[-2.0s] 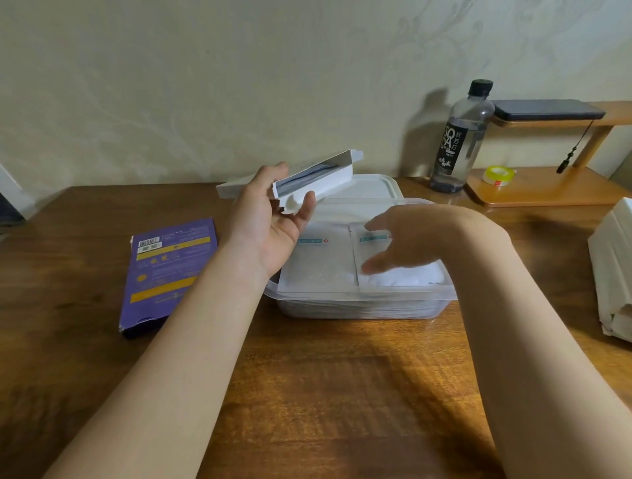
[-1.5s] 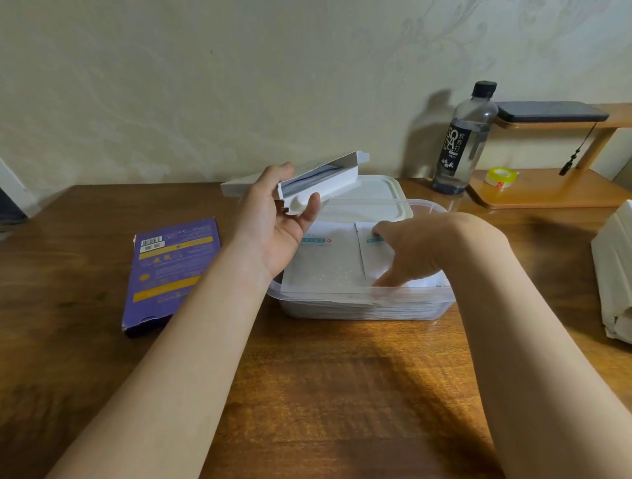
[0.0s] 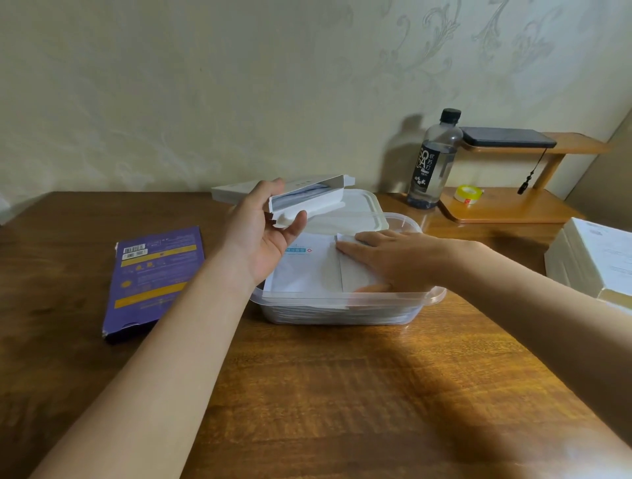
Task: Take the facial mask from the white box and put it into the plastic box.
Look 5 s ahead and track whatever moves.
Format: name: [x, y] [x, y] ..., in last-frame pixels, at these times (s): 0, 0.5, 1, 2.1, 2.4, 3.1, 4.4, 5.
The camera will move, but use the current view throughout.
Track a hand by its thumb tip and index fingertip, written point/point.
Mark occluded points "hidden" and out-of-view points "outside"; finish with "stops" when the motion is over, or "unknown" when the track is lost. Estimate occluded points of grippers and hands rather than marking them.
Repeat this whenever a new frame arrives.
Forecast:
white cardboard mask box: [288, 194] [288, 198] [286, 196] [232, 181] [235, 186] [235, 185] [240, 184] [241, 184]
white facial mask sachet: hidden hidden [299, 193] [336, 229] [320, 250] [306, 262] stops
left hand: [290, 184]/[289, 187] [288, 176]/[293, 185] [290, 183]/[298, 187] [258, 173]/[253, 179] [257, 176]/[253, 183] [258, 179]/[252, 184] [260, 178]/[258, 184] [261, 177]/[258, 182]
right hand: [351, 295]/[338, 240] [321, 198]/[317, 183] [315, 206]/[318, 201] [348, 183]/[356, 186] [320, 214]/[324, 213] [300, 288]/[293, 238] [285, 291]/[284, 238] [295, 276]/[296, 222]

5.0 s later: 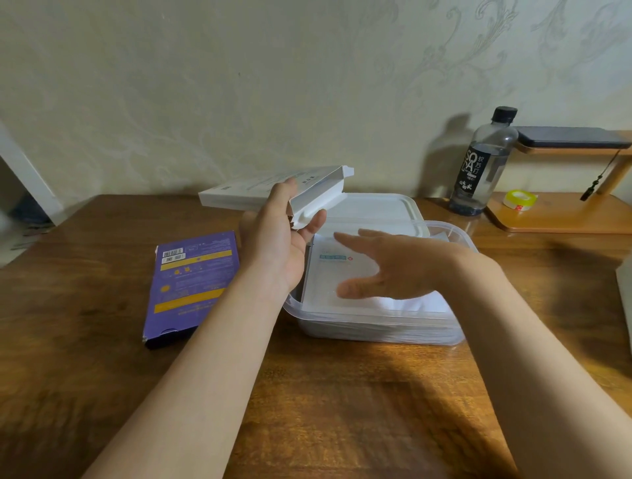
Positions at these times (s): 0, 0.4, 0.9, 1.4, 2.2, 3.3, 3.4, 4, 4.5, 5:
white cardboard mask box: [279, 191] [288, 189] [325, 194] [319, 198] [299, 189] [307, 193] stops
white facial mask sachet: hidden hidden hidden [336, 200] [417, 184] [423, 278] stops
left hand: [301, 183]/[296, 188] [304, 183]/[304, 187] [318, 169]/[327, 180] [325, 181]/[332, 185] [316, 186]/[316, 189] stops
right hand: [334, 289]/[333, 230] [372, 203]/[369, 192] [364, 195]/[354, 176] [356, 206]/[349, 197] [462, 132]/[462, 137] [398, 305]/[385, 241] [399, 310]/[384, 247] [401, 314]/[389, 243] [402, 319]/[391, 251] [397, 309]/[392, 247]

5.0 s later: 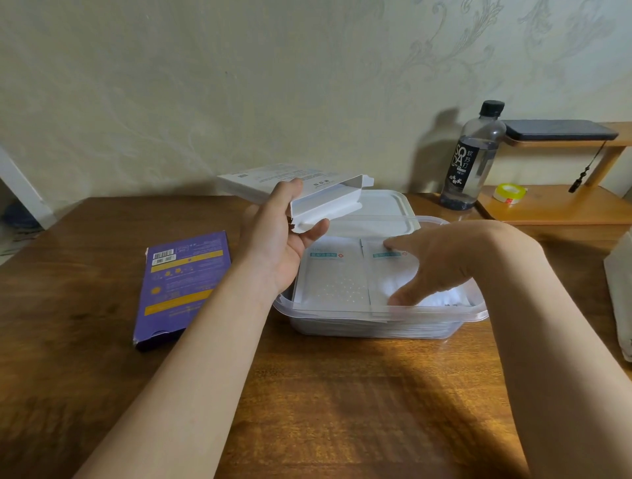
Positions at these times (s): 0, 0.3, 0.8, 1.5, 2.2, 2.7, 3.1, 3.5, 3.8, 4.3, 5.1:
white cardboard mask box: [297, 188] [298, 187] [299, 185] [317, 197] [302, 199] [288, 186] [285, 187] [286, 187] [287, 184] stops
white facial mask sachet: hidden hidden hidden [315, 201] [412, 128] [369, 248] [348, 260] [342, 271] [337, 270] stops
left hand: [305, 183]/[306, 189] [306, 183]/[307, 188] [308, 184]/[309, 191] [300, 170]/[317, 184] [283, 169]/[292, 184] [250, 164]/[277, 178] [253, 168]/[278, 178] [255, 169]/[280, 179] [257, 170]/[280, 177] [259, 169]/[282, 178] [263, 167]/[285, 175]
right hand: [388, 304]/[383, 243] [385, 305]/[375, 242] [381, 297]/[376, 234] [340, 231]/[331, 201] [462, 92]/[471, 98] [379, 202]/[381, 205] [344, 241]/[355, 214] [341, 294]/[329, 230] [332, 297]/[319, 240] [332, 298]/[318, 238] [329, 301]/[313, 242]

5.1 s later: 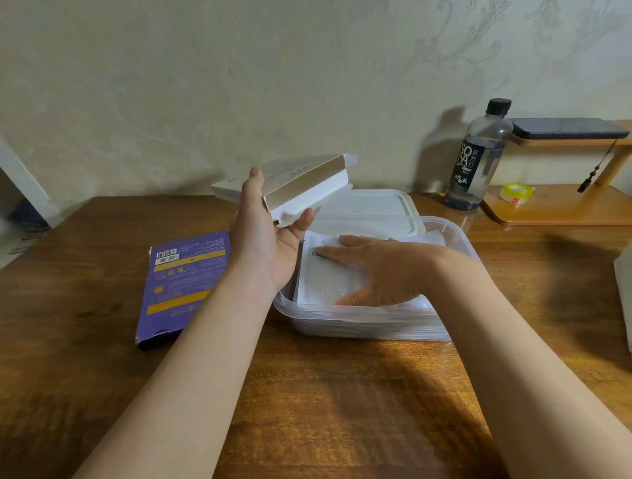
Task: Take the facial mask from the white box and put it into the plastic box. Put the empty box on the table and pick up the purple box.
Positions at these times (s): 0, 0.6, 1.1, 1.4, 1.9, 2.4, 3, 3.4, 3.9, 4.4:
white cardboard mask box: [291, 182] [313, 152] outside outside outside outside outside outside hidden hidden
purple box with yellow stripes: [184, 285] [184, 285] [184, 285] [184, 285] [184, 285] [184, 285] [184, 285] [184, 285] [208, 274] [212, 276]
left hand: [265, 167]/[287, 175] [274, 127]/[309, 141] outside outside outside outside [565, 177]/[544, 185] [248, 197]/[254, 212] [143, 267]/[155, 279] [137, 274]/[142, 290]
right hand: [330, 302]/[315, 242] [435, 173]/[429, 165] outside outside outside outside outside/[613, 194] [290, 227]/[284, 233] [199, 289]/[194, 282] [209, 288]/[203, 292]

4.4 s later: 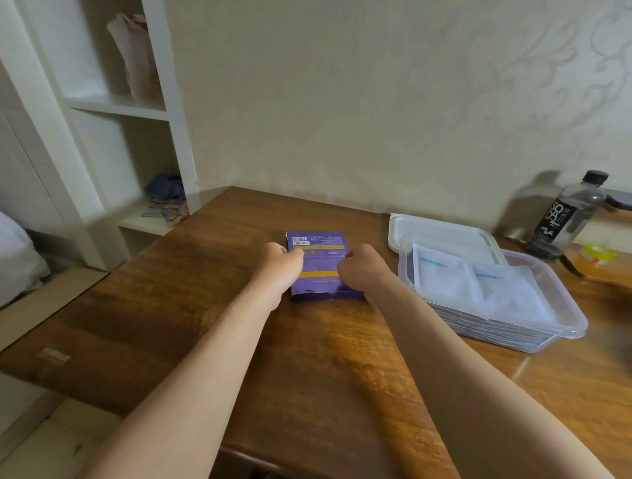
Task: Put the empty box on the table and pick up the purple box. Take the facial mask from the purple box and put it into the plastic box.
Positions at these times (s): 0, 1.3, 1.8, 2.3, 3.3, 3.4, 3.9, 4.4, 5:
purple box with yellow stripes: [322, 264] [411, 209] [412, 210] [413, 211] [409, 215] [407, 215] [402, 198] [397, 203] [402, 195]
left hand: [296, 246]/[296, 259] [439, 214]/[440, 202] [443, 220]/[445, 208] [443, 220]/[446, 208] [438, 220]/[439, 208] [436, 219]/[437, 206] [438, 206]/[435, 193] [432, 207]/[429, 198] [437, 206]/[436, 189]
right hand: [344, 268]/[339, 270] [464, 233]/[454, 230] [482, 246]/[463, 243] [481, 243]/[464, 236] [468, 233]/[466, 236] [470, 230]/[472, 234] [481, 228]/[483, 230] [479, 234]/[478, 237] [479, 216]/[471, 220]

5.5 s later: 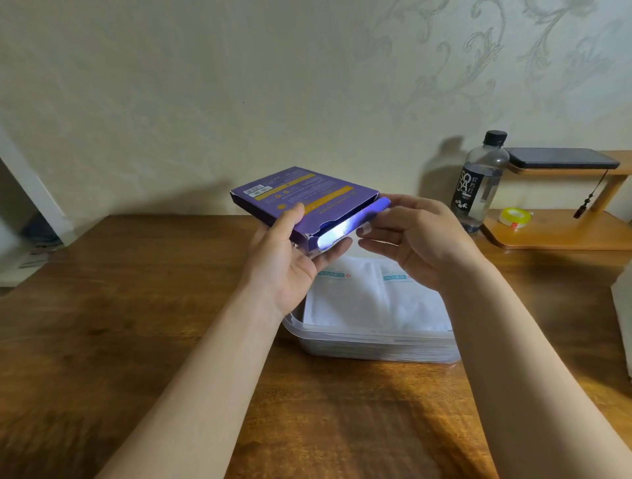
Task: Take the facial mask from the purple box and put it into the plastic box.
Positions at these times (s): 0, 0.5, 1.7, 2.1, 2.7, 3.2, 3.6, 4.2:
purple box with yellow stripes: [306, 201] [317, 204] [323, 214] [299, 208] [282, 205] [281, 202] [284, 199] [292, 198]
purple facial mask sachet: hidden [345, 204] [355, 218] [343, 206] [340, 207] [337, 209] [335, 210] [356, 199]
left hand: [308, 207]/[313, 200] [300, 198]/[329, 210] [320, 220]/[314, 226] [309, 209]/[307, 217] [302, 210]/[309, 212] [291, 204]/[305, 205] [299, 207]/[299, 198] [342, 212]/[330, 206]
right hand: [377, 218]/[361, 208] [370, 229]/[374, 192] [395, 194]/[385, 199] [355, 212]/[360, 215] [312, 239]/[319, 241] [313, 236]/[320, 240] [342, 210]/[331, 219] [331, 214]/[354, 231]

